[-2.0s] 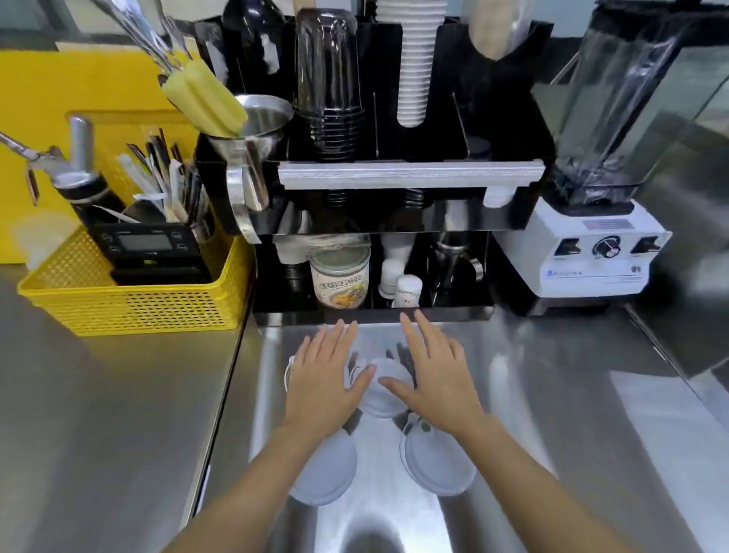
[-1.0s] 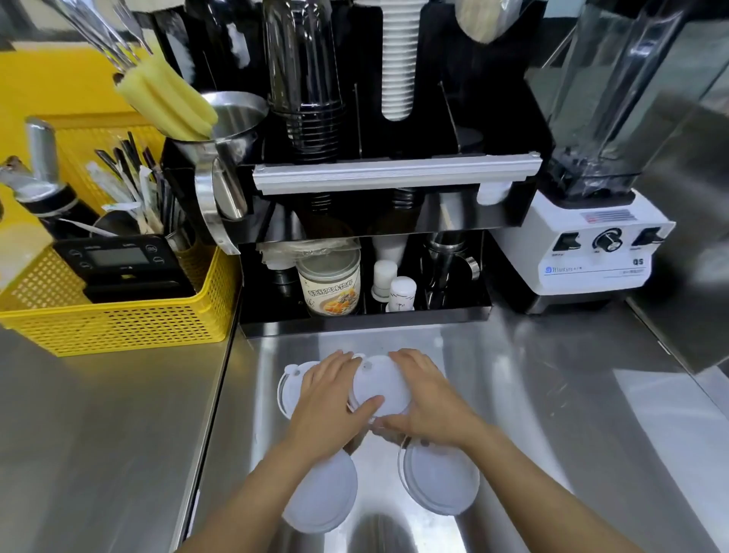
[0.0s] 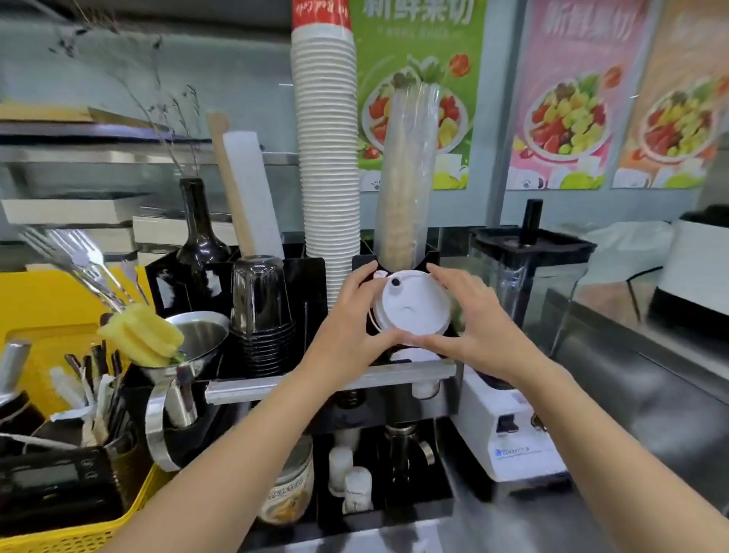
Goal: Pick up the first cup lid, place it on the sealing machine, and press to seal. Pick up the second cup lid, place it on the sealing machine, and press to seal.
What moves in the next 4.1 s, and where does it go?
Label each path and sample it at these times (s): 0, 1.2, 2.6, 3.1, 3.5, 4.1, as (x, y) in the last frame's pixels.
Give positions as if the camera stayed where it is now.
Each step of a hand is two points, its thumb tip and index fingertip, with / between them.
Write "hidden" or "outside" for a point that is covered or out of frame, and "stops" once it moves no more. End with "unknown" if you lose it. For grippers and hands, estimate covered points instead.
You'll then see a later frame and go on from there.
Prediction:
white plastic cup lid: (412, 306) (415, 355) stops
left hand: (411, 331)/(395, 276) (412, 355)/(385, 355) (402, 327)/(395, 332) (388, 352)/(382, 336) (386, 551)/(372, 488) outside
right hand: (405, 336)/(424, 261) (426, 357)/(390, 346) (434, 348)/(401, 348) (413, 350)/(396, 313) (420, 535)/(416, 437) outside

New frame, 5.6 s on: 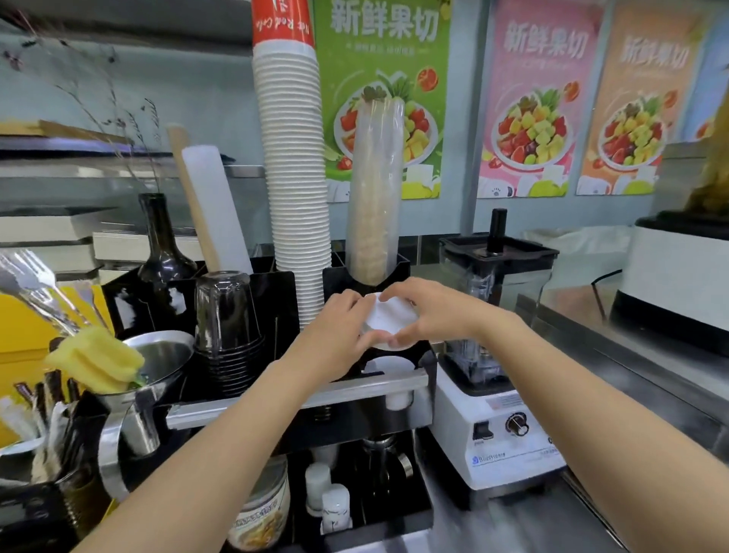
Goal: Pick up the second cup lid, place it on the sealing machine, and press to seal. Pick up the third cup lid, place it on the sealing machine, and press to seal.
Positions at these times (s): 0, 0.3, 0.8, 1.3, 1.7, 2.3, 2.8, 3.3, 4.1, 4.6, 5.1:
white plastic cup lid: (391, 316) (389, 339) (391, 363) stops
white plastic cup lid: outside outside outside outside outside outside outside outside outside (369, 490) (400, 322)
left hand: (391, 329)/(382, 290) (394, 353)/(377, 324) (384, 360)/(372, 359) (390, 368)/(366, 365) (384, 361)/(370, 363) (384, 342)/(375, 311) outside/(229, 516) outside outside (353, 495)/(344, 440) (378, 321)/(383, 306)
right hand: (385, 341)/(374, 295) (390, 363)/(376, 323) (404, 366)/(375, 358) (407, 370)/(385, 366) (406, 370)/(391, 370) (391, 350)/(381, 314) outside/(286, 500) outside outside (342, 536)/(371, 441) (392, 332)/(400, 305)

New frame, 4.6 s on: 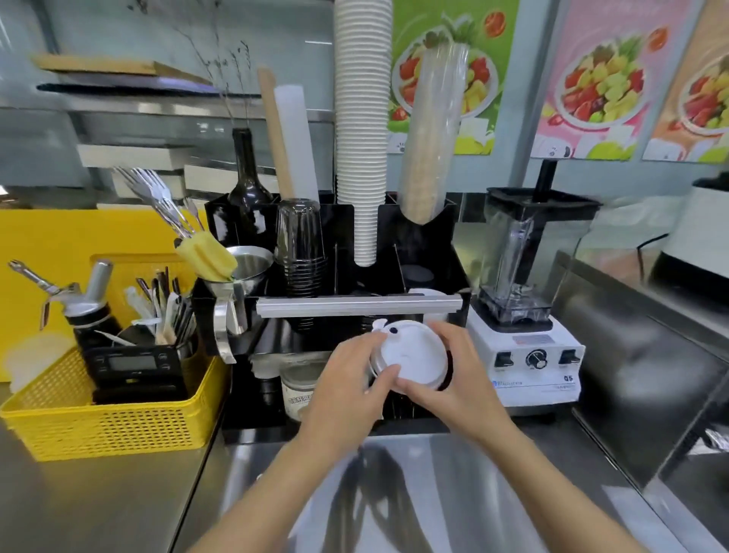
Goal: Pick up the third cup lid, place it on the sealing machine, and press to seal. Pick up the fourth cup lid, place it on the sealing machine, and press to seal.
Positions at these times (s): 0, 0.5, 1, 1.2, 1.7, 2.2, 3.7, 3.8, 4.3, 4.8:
white plastic cup lid: (411, 355) (445, 248) (428, 284) (426, 289) stops
white plastic cup lid: hidden hidden hidden hidden hidden hidden (273, 497) (280, 489) (383, 347) (445, 250)
left hand: (398, 360)/(392, 325) (424, 249)/(428, 240) (416, 279)/(416, 280) (406, 288)/(404, 296) (405, 295)/(405, 302) (416, 282)/(421, 271) (276, 509)/(271, 470) (280, 502)/(277, 463) (381, 365)/(379, 324) (420, 254)/(432, 233)
right hand: (389, 382)/(414, 326) (434, 259)/(443, 240) (424, 294)/(432, 279) (429, 297)/(427, 283) (442, 297)/(411, 285) (430, 281)/(423, 255) (267, 512)/(283, 465) (275, 504)/(290, 456) (373, 372)/(386, 327) (432, 261)/(439, 235)

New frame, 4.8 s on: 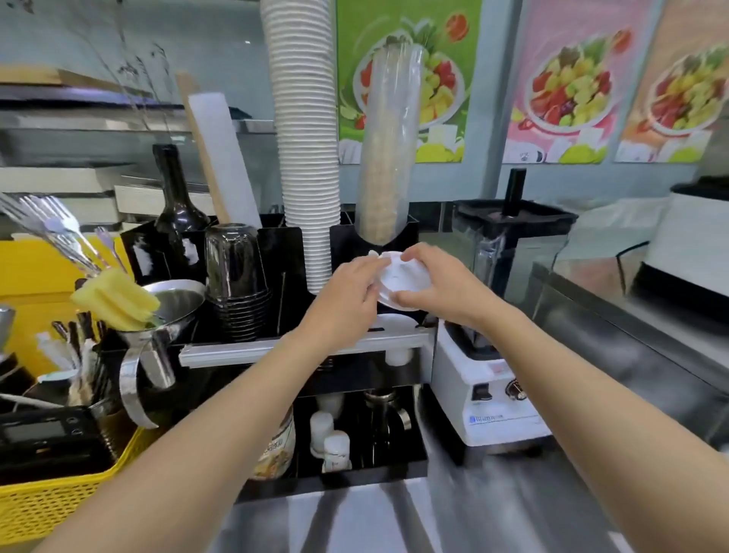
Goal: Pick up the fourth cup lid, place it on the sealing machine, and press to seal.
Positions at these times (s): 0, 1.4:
white plastic cup lid: (401, 280) (390, 324)
left hand: (375, 283)/(389, 257) (367, 318)/(369, 324)
right hand: (389, 292)/(397, 258) (409, 326)/(379, 310)

